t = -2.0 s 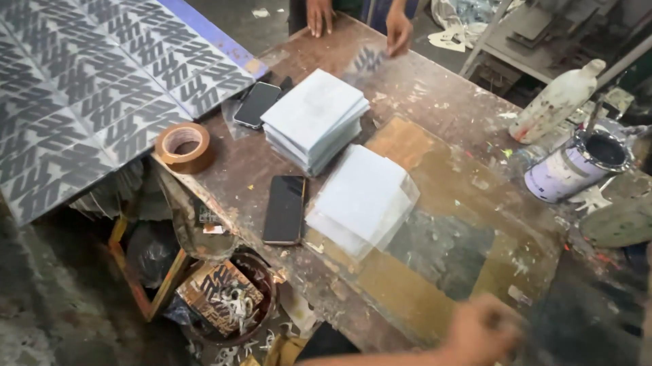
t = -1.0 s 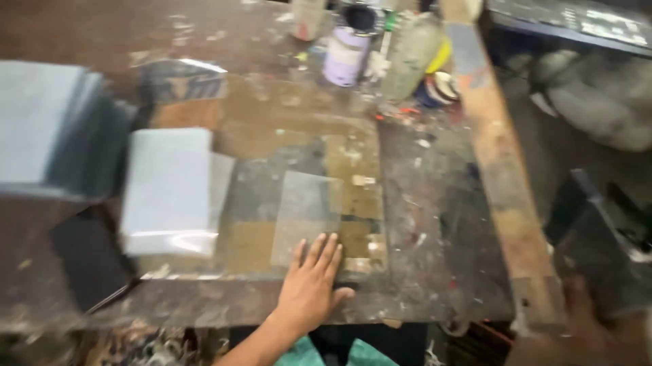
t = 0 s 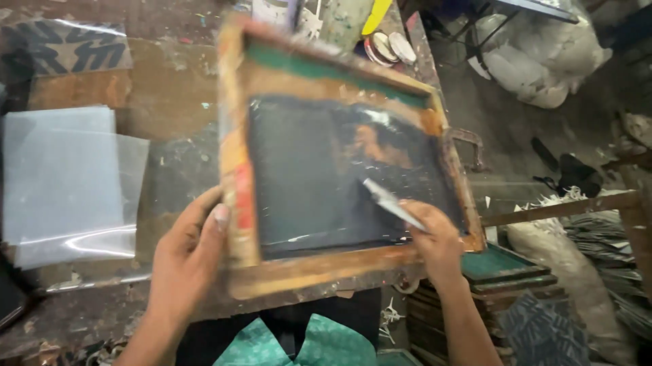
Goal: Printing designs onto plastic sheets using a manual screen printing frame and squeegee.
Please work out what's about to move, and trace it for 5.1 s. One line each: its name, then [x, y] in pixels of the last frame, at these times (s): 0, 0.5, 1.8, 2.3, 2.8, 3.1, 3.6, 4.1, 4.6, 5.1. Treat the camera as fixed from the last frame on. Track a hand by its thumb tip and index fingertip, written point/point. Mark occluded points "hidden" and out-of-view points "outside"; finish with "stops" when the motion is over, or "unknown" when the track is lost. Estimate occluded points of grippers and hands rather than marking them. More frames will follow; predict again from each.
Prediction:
wooden screen printing frame: [346, 168] [342, 181] [364, 149] [406, 127] [428, 115] [437, 110] [434, 149] [438, 166] [431, 160] [376, 161]
flat squeegee: [393, 204] [290, 207] [417, 231] [477, 203] [510, 188] [524, 182] [527, 197] [527, 207] [521, 196] [419, 206]
clear plastic sheet: hidden hidden hidden [248, 175] [52, 19] stops
clear plastic sheet: hidden hidden hidden hidden [104, 215] [66, 186] [261, 168] [276, 193] [277, 191] [257, 183]
left hand: [223, 212]/[227, 190] [239, 199]/[227, 179] [290, 265]/[271, 221] [195, 202]/[192, 202] [130, 258]/[114, 238] [128, 207]/[119, 199] [316, 233]/[295, 190] [335, 279]/[318, 226] [319, 269]/[315, 221] [259, 247]/[253, 194]
right hand: [410, 223]/[407, 203] [320, 218]/[305, 201] [419, 267]/[420, 264] unknown

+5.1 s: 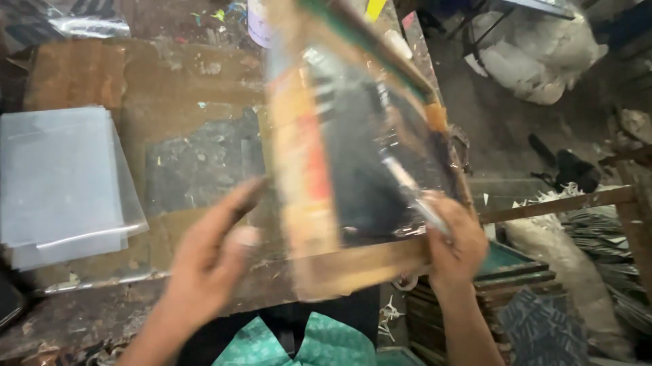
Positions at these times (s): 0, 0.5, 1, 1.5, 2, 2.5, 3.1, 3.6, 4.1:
wooden screen printing frame: [372, 153] [333, 172] [334, 162] [335, 174] [364, 149] [401, 129] [438, 110] [451, 142] [347, 144]
flat squeegee: [416, 195] [309, 237] [271, 189] [290, 261] [404, 221] [466, 203] [537, 183] [543, 190] [384, 179]
clear plastic sheet: [255, 173] hidden hidden hidden hidden [214, 170] outside stops
clear plastic sheet: hidden hidden hidden hidden hidden hidden [178, 179] [277, 172] hidden
left hand: [258, 236]/[250, 184] [221, 221]/[202, 207] [262, 215]/[255, 191] [221, 252]/[195, 227] [312, 258]/[284, 221] [174, 206]/[166, 213] [216, 241]/[221, 208] [330, 236]/[312, 191] [229, 216]/[227, 175]
right hand: [435, 215]/[438, 197] [335, 241]/[326, 228] [305, 206]/[285, 186] [317, 278]/[304, 255] [413, 254]/[422, 238] unknown

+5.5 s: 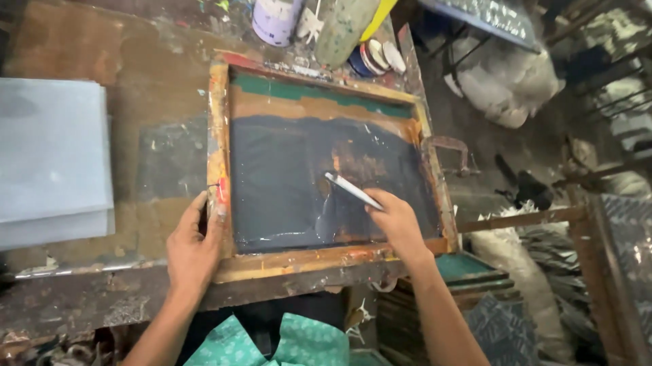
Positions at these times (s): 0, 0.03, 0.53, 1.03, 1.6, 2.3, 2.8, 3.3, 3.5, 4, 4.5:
wooden screen printing frame: [328, 171] [328, 168] [344, 161] [344, 161] [347, 169] [426, 146] [459, 136] [440, 160] [439, 156] [380, 156] [352, 178]
flat squeegee: [354, 191] [356, 197] [285, 180] [290, 241] [320, 246] [450, 207] [519, 187] [514, 199] [516, 196] [407, 210] [316, 233]
clear plastic sheet: hidden hidden hidden hidden hidden [224, 160] outside stops
clear plastic sheet: hidden hidden hidden hidden hidden hidden [89, 141] [268, 141] [285, 147] [18, 2] [18, 2]
left hand: [221, 209]/[207, 193] [222, 209]/[205, 193] [259, 181]/[250, 160] [273, 269]/[270, 242] [234, 232]/[222, 197] [174, 185]/[174, 186] [127, 209]/[128, 178] [319, 203]/[305, 163] [332, 219]/[319, 174] [277, 215]/[279, 172] [244, 208]/[225, 189]
right hand: [370, 209]/[365, 194] [373, 218]/[368, 201] [315, 195]/[299, 178] [315, 251]/[298, 235] [346, 260]/[337, 241] unknown

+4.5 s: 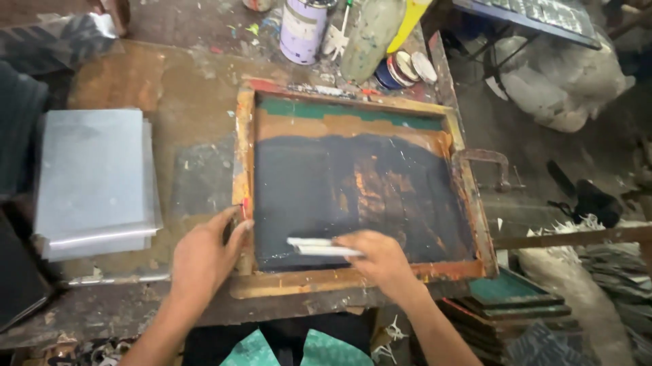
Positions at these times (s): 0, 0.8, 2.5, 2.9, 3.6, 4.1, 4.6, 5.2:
wooden screen printing frame: [359, 191] [354, 194] [458, 151] [452, 174] [439, 169] [358, 185] [357, 185] [356, 177]
flat squeegee: [324, 247] [304, 281] [542, 213] [539, 228] [526, 225] [400, 223] [311, 206] [305, 264]
clear plastic sheet: hidden hidden [156, 189] [293, 164] [296, 203] hidden hidden hidden
left hand: [251, 223]/[235, 204] [276, 302]/[264, 262] [186, 245]/[190, 210] [336, 221]/[321, 183] [334, 250]/[313, 207] [232, 223]/[234, 200] [261, 194]/[249, 175] [290, 291]/[286, 263]
right hand: [353, 257]/[340, 238] [334, 298]/[315, 273] [519, 252]/[535, 230] [519, 263]/[527, 243] [515, 261]/[521, 243] [417, 245]/[414, 224] [335, 218]/[324, 202] [335, 282]/[314, 260]

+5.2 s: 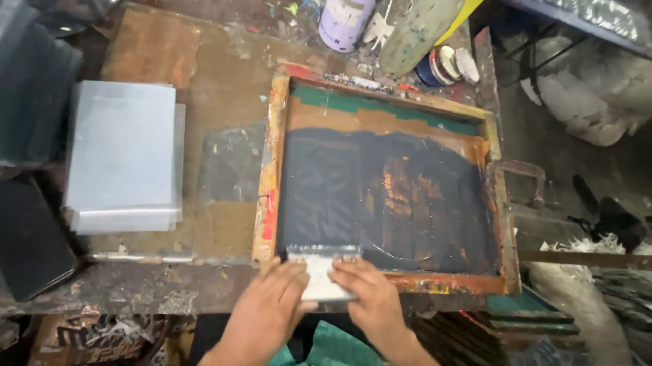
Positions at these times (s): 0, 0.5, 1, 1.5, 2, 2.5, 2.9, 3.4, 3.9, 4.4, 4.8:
wooden screen printing frame: [385, 187] [396, 196] [465, 163] [511, 142] [486, 161] [490, 186] [418, 171] [362, 191] [356, 193] [369, 196] [373, 189]
flat squeegee: [323, 272] [369, 275] [492, 241] [581, 216] [597, 260] [583, 252] [467, 227] [431, 229] [355, 150] [312, 255] [362, 259]
clear plastic sheet: hidden hidden [362, 198] outside [128, 29] [128, 29] [128, 29] [128, 29] [128, 29] hidden hidden
clear plastic sheet: hidden hidden hidden hidden [263, 186] [314, 189] stops
left hand: [306, 298]/[304, 270] [270, 256]/[267, 217] [333, 222]/[334, 216] [156, 133]/[113, 108] [300, 259]/[290, 227] [357, 270]/[341, 222] [300, 226]/[309, 190] [244, 204]/[249, 192] [248, 208]/[246, 192] [245, 211]/[245, 196] [265, 224]/[238, 200]
right hand: [352, 294]/[332, 268] [393, 303]/[387, 276] unknown

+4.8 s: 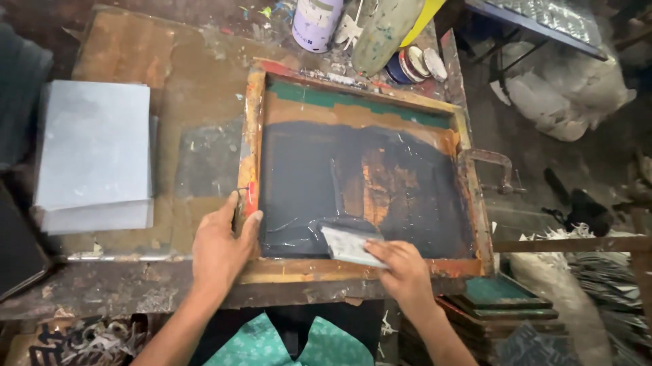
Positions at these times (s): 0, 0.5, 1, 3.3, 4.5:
wooden screen printing frame: [362, 178] [363, 180] [363, 180] [488, 140] [478, 168]
flat squeegee: [354, 245] [302, 152] [308, 266] [547, 202] [562, 218]
clear plastic sheet: hidden hidden hidden [140, 126] [228, 133]
left hand: [259, 215]/[232, 193] [293, 169]/[288, 151] [297, 297]/[290, 267] [141, 172]/[123, 160] [228, 170]/[225, 156]
right hand: [378, 271]/[368, 244] [325, 168]/[314, 150] [339, 290]/[321, 265] [539, 280]/[544, 271] [563, 266]/[557, 261]

